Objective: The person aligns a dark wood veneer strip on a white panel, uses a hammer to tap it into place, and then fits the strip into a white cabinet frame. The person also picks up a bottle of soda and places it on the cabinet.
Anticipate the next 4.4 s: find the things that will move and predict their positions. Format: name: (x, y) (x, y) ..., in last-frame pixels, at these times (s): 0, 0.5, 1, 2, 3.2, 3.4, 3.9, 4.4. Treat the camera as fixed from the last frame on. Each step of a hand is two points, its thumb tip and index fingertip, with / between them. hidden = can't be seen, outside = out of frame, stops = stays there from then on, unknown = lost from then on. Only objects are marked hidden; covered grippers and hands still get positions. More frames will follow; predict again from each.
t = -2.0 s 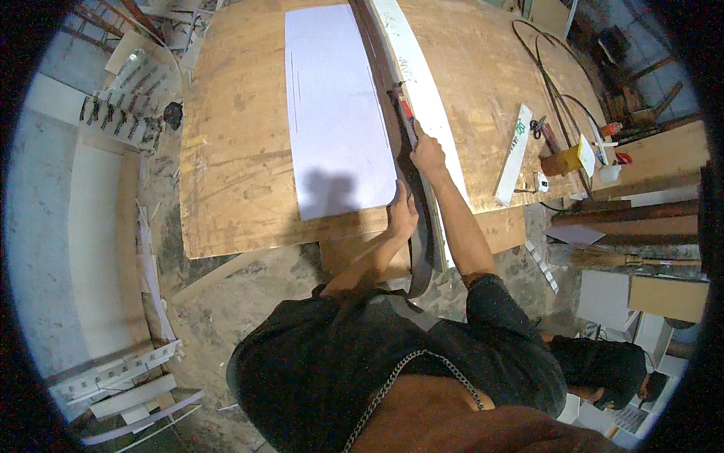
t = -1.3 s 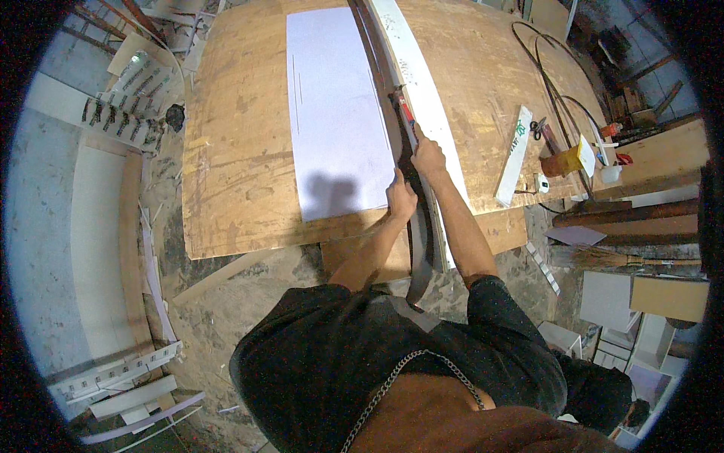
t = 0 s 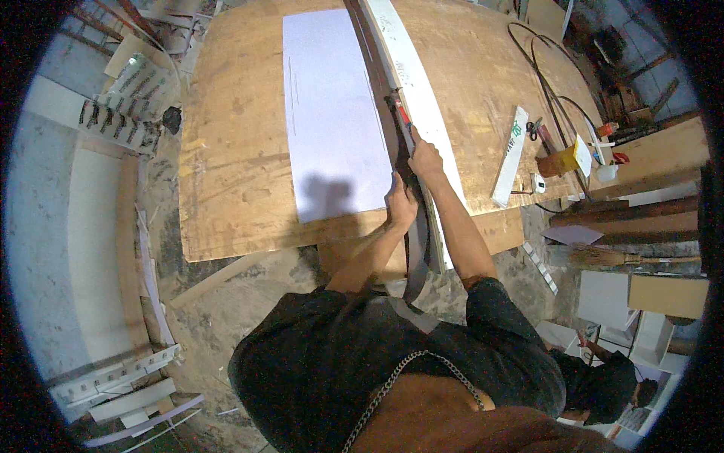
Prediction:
dark wood veneer strip: (391, 136) (390, 130) (389, 129) (389, 126) (388, 119) (388, 117) (387, 109) (380, 94)
dark wood veneer strip: (402, 136) (399, 130) (398, 129) (398, 127) (396, 120) (396, 118) (394, 107) (387, 92)
left hand: (408, 188)/(393, 170) (404, 170)/(390, 156) (403, 163)/(385, 148) (408, 194)/(395, 178) (412, 205)/(396, 186) (408, 198)/(395, 180) (405, 177)/(389, 160) (400, 154)/(383, 140)

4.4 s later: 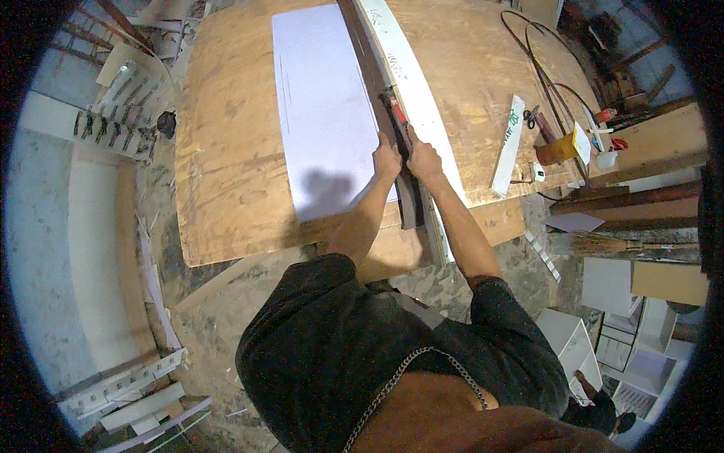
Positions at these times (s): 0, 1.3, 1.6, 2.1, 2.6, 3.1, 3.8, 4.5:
dark wood veneer strip: (373, 88) (373, 75) (366, 68) (364, 65) (358, 60) (359, 59) (361, 55) (363, 42)
dark wood veneer strip: (380, 86) (381, 73) (374, 65) (372, 63) (366, 58) (367, 57) (369, 53) (369, 38)
left hand: (396, 148)/(378, 134) (397, 156)/(380, 142) (393, 145)/(377, 133) (394, 164)/(385, 153) (389, 144)/(382, 141) (391, 153)/(384, 146) (386, 132)/(377, 131) (388, 147)/(378, 130)

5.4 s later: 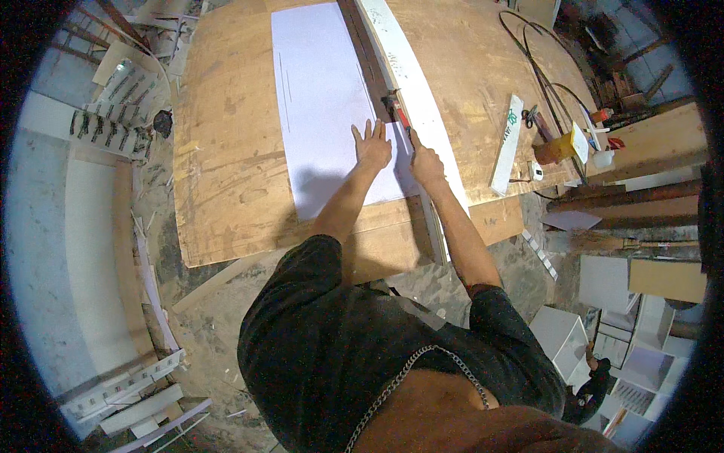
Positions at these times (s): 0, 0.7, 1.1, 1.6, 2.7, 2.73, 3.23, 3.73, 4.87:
red-handled claw hammer: (403, 118) (404, 106) (402, 106) (407, 115) (413, 132) (415, 134) (418, 143) stops
left hand: (388, 140)/(380, 122) (271, 345)/(258, 343) (303, 365)/(298, 367) (167, 294)/(165, 300) (316, 12)/(312, 19) (322, 11)/(318, 19) (361, 25)/(347, 26) (361, 24)/(345, 19) (355, 15)/(344, 5)
right hand: (417, 161)/(415, 129) (416, 139)/(413, 114) (416, 141)/(414, 120) (431, 154)/(424, 126) (424, 175)/(423, 146) (423, 176)/(422, 146) (417, 180)/(424, 158) (412, 178)/(419, 155) (412, 177)/(418, 156)

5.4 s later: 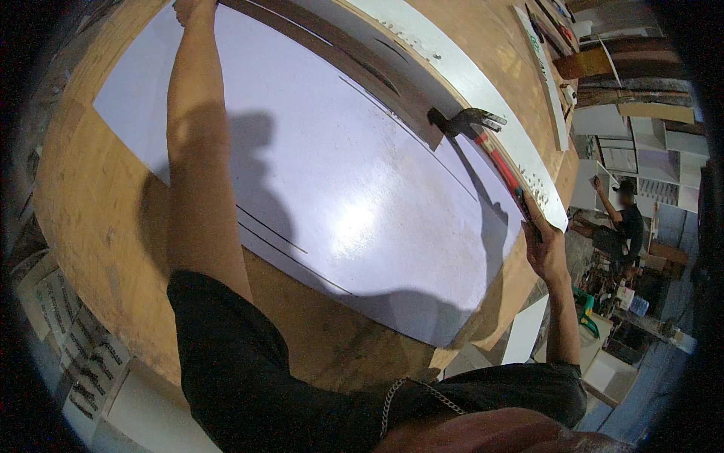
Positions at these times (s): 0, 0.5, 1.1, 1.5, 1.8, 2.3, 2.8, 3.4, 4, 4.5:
red-handled claw hammer: (501, 164) (499, 164) (496, 158) (495, 157) (496, 152) (482, 146) (484, 145) (485, 145) (489, 159) (544, 174)
dark wood veneer strip: (285, 29) (294, 31) (292, 33) (290, 33) (288, 35) (287, 34) (282, 30) (268, 26) (229, 23) (114, 167)
dark wood veneer strip: (292, 16) (302, 19) (299, 19) (297, 18) (295, 20) (295, 19) (290, 19) (280, 18) (235, 11) (121, 151)
left hand: outside outside outside outside outside outside outside outside outside/(185, 3) (110, 103)/(111, 115)
right hand: (530, 224)/(529, 194) (530, 225)/(527, 193) (526, 218)/(524, 189) (523, 220)/(523, 191) (517, 222)/(521, 192) (511, 206)/(510, 175) (512, 206)/(511, 176) (514, 206)/(513, 176) (511, 220)/(516, 192) (536, 236)/(541, 216)

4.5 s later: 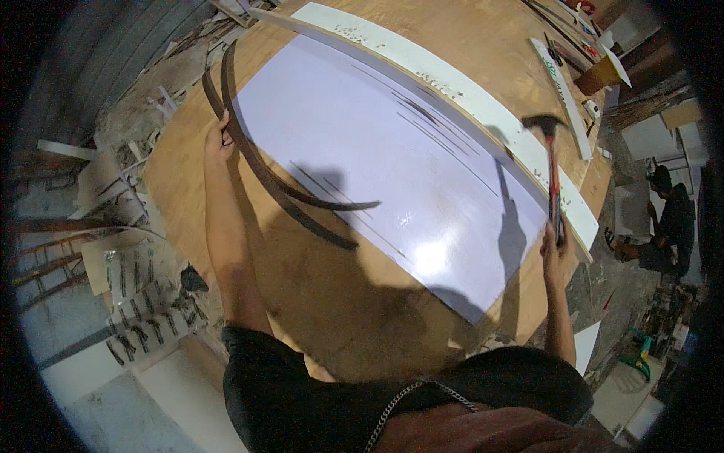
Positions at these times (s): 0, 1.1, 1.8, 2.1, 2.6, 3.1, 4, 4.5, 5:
red-handled claw hammer: (552, 168) hidden (536, 118) stops
dark wood veneer strip: (235, 142) (198, 219) (169, 257) (154, 272) (172, 328) (250, 308) (385, 328) (365, 329) (365, 329)
dark wood veneer strip: (242, 133) (211, 215) (181, 257) (161, 273) (174, 326) (251, 340) outside (546, 371) (587, 302)
left hand: (225, 110)/(224, 119) (180, 227)/(186, 214) (172, 287)/(170, 270) (155, 306)/(151, 283) (166, 358)/(165, 340) (247, 399)/(235, 384) outside (554, 410)/(560, 394) (654, 340)/(653, 317)
right hand: (550, 223)/(556, 208) (461, 330)/(463, 320) (454, 314)/(466, 304) (467, 302)/(471, 296) (460, 271)/(460, 260) (448, 398)/(449, 384) (460, 377)/(465, 358) (601, 381)/(603, 371) (623, 315)/(629, 305)

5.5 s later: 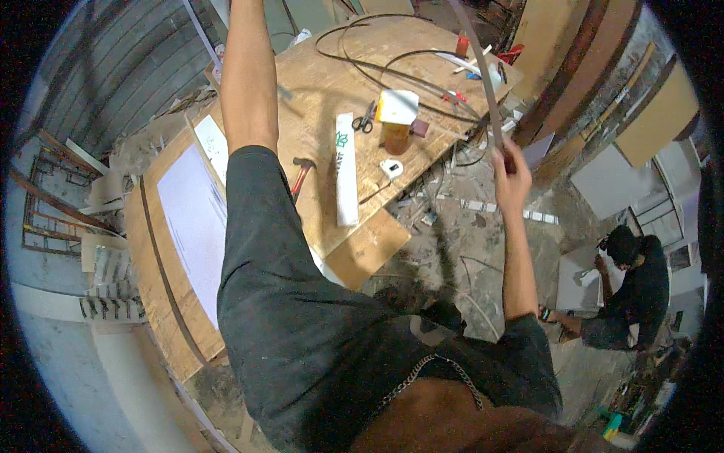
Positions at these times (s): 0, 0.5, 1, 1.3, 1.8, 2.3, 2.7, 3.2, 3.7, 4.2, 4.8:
dark wood veneer strip: (158, 266) (158, 266) (158, 266) (158, 266) (158, 266) (158, 266) (190, 320) (185, 381) outside outside outside
dark wood veneer strip: (473, 40) (442, 56) (380, 77) (380, 77) (380, 77) (380, 77) (380, 77) hidden hidden hidden hidden
red utility knife: (455, 95) (455, 95) (452, 101) (451, 105) (329, 234) (221, 358) (183, 398) (104, 357) hidden hidden hidden
left hand: outside (284, 230)/(270, 229) (453, 360)/(462, 358) (405, 371)/(416, 365) (352, 407)/(347, 412) (271, 429)/(268, 433) (203, 406)/(192, 406) outside outside outside outside
right hand: (495, 155)/(503, 144) (447, 79)/(452, 76) (435, 103)/(441, 93) (452, 105)/(460, 103) (362, 313)/(358, 308) (220, 357)/(224, 354) (189, 398)/(189, 394) (95, 352)/(95, 347) unknown

